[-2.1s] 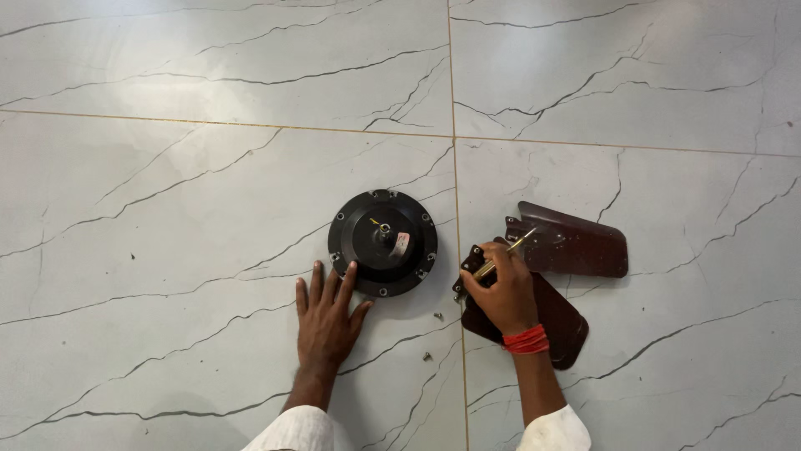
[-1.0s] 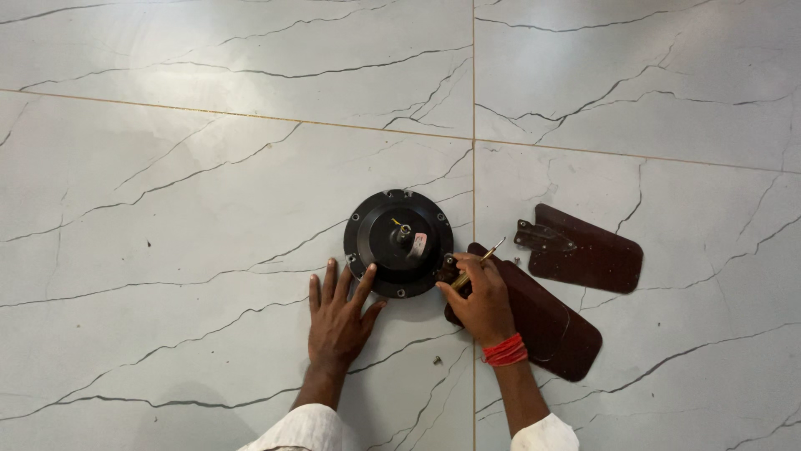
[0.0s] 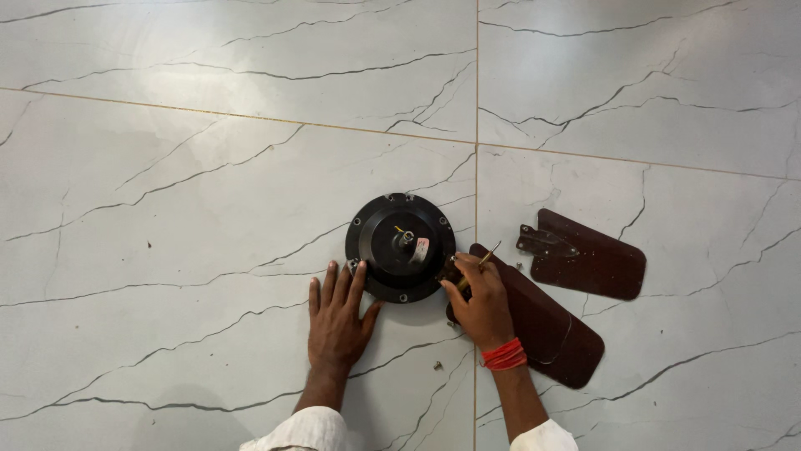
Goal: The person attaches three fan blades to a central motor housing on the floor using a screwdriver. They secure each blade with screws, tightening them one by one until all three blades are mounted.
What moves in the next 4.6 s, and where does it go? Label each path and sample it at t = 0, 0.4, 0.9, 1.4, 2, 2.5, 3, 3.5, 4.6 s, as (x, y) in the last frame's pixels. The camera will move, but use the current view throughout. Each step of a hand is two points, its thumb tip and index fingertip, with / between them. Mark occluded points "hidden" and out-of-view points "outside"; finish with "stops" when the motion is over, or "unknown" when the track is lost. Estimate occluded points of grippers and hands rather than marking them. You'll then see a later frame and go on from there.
yellow-handled screwdriver: (476, 269) (475, 270) (489, 269) (501, 266) (502, 273) (398, 317) (386, 331) (377, 323) (381, 323)
right hand: (444, 284)/(455, 260) (443, 285)/(455, 258) (450, 284)/(468, 252) (480, 275)/(472, 262) (470, 280)/(474, 268) (401, 330)/(396, 311) (386, 341)/(383, 327) (391, 331)/(391, 312) (451, 282)/(460, 286)

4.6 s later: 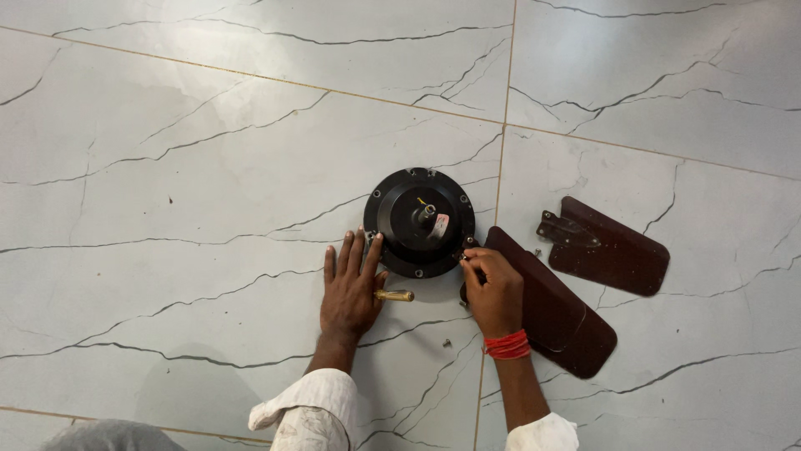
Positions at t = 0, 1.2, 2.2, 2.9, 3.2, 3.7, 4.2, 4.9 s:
yellow-handled screwdriver: (389, 296) (393, 301) (394, 300) (397, 299) (397, 299) (397, 300) (398, 302) (512, 256)
left hand: (387, 273)/(377, 235) (388, 273)/(381, 237) (388, 272)/(380, 236) (388, 274)/(380, 236) (390, 273)/(381, 235) (389, 274)/(380, 236) (392, 274)/(378, 235) (402, 281)/(373, 232)
right hand: (463, 261)/(472, 266) (463, 257)/(467, 259) (461, 258)/(469, 256) (459, 259)/(468, 263) (456, 259)/(467, 263) (457, 262)/(468, 260) (393, 311)/(399, 293) (516, 258)/(531, 240)

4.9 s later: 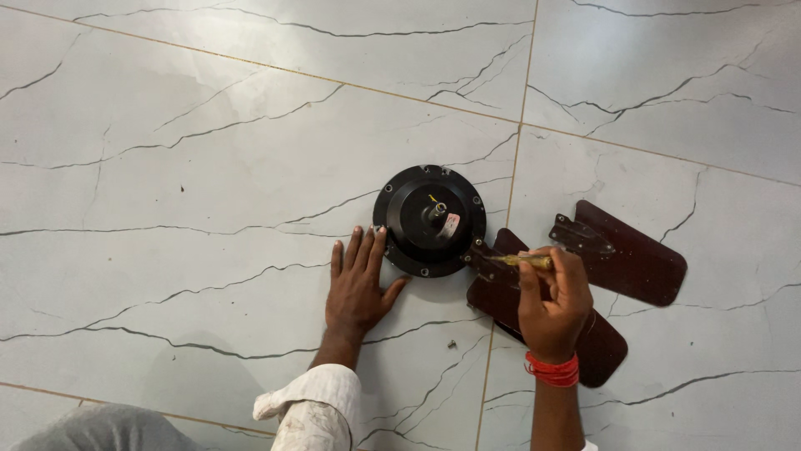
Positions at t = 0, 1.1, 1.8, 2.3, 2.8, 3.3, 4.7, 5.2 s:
yellow-handled screwdriver: (521, 261) (490, 261) (488, 261) (488, 258) (489, 260) (504, 254) (491, 250) (415, 318)
right hand: (524, 263)/(541, 245) (488, 265)/(503, 244) (492, 261)/(505, 252) (491, 259)/(499, 245) (486, 261)/(499, 248) (505, 257)/(521, 244) (496, 256)/(504, 241) (458, 270)/(463, 257)

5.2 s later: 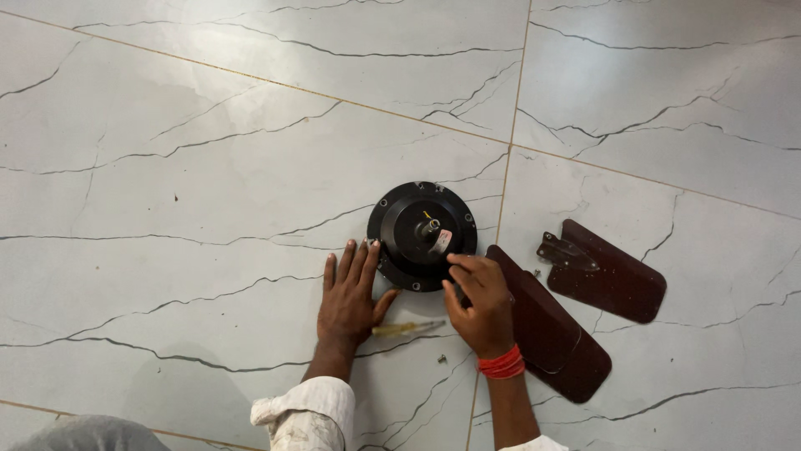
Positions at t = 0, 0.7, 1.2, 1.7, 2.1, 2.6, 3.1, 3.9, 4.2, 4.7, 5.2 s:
yellow-handled screwdriver: (405, 328) (411, 423) (400, 429) (484, 273) (492, 268) (531, 274) (518, 269) (480, 270) (498, 257) (533, 274) (486, 282)
left hand: (396, 290)/(373, 241) (395, 291)/(371, 244) (395, 292)/(372, 244) (396, 294)/(373, 246) (396, 295)/(373, 248) (402, 305)/(371, 253) (434, 311)/(410, 235) (420, 329)/(425, 261) (421, 331)/(424, 261) (436, 346)/(453, 287) (439, 365)/(465, 314)
right hand: (447, 281)/(452, 268) (410, 436)/(433, 414) (400, 409)/(401, 408) (497, 300)/(503, 293) (489, 294)/(490, 282) (513, 269)/(523, 259) (504, 272)/(518, 267) (486, 282)/(488, 272) (502, 273)/(508, 268) (520, 272)/(520, 268) (478, 281)/(483, 276)

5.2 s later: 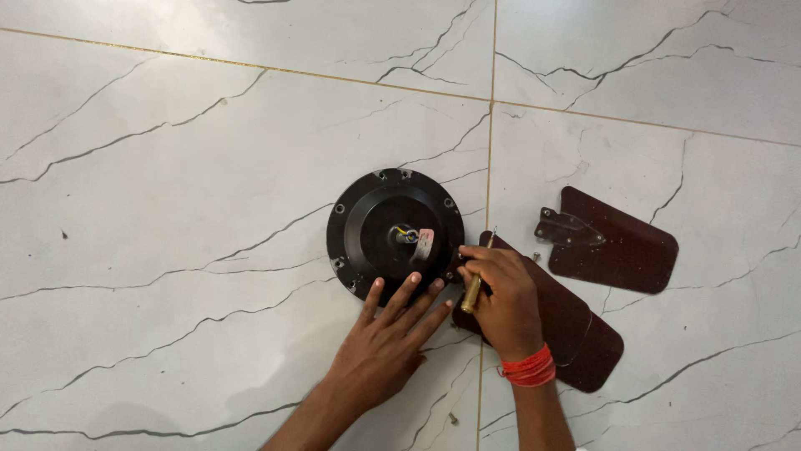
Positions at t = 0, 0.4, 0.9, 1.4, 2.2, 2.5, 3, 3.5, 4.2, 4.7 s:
left hand: (424, 363)/(446, 305) (427, 365)/(444, 309) (429, 361)/(436, 320) (429, 362)/(437, 321) (428, 364)/(435, 324) (428, 365)/(435, 325) stops
right hand: (460, 271)/(466, 265) (460, 262)/(465, 257) (470, 258)/(469, 255) (471, 253)/(477, 254) (467, 262)/(469, 261) (467, 262)/(470, 260) (459, 265)/(464, 264) stops

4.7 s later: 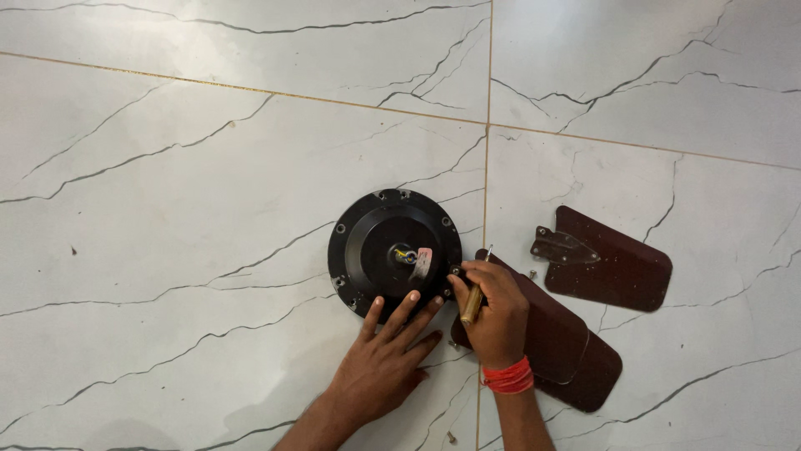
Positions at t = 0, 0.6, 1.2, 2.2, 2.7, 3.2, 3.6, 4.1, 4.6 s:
yellow-handled screwdriver: (476, 296) (513, 300) (522, 275) (503, 286) (500, 283) (522, 280) (509, 283) (503, 286) (493, 284)
right hand: (453, 277)/(465, 270) (503, 286)/(507, 263) (506, 272)/(570, 253) (486, 279)/(523, 270) (492, 283)/(535, 268) (513, 280)/(563, 262) (497, 276)/(512, 273) (492, 279)/(510, 281) (485, 281)/(507, 273)

